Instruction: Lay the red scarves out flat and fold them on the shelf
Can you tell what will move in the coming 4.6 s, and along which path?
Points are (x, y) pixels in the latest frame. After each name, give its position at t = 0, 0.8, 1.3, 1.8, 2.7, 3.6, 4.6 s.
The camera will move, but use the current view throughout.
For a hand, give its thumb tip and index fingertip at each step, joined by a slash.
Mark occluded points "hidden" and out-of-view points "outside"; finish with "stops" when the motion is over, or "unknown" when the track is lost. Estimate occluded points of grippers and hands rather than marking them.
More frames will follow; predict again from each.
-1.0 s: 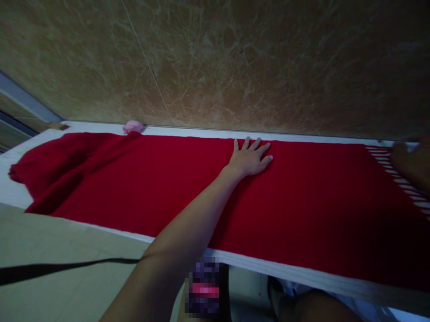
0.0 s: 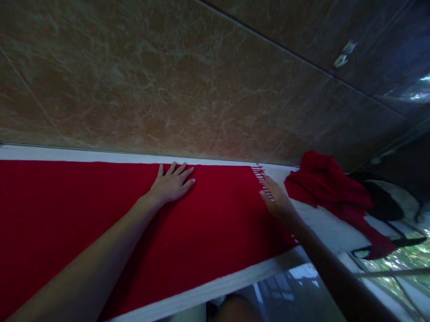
red fringed scarf: (134, 234) (140, 232) (142, 229) (144, 228) stops
right hand: (259, 191)/(255, 179) (305, 217)/(296, 216) (321, 219)/(305, 213) (291, 204)/(277, 199) (292, 192)/(283, 193) (286, 190)/(274, 187) (276, 180)/(267, 180)

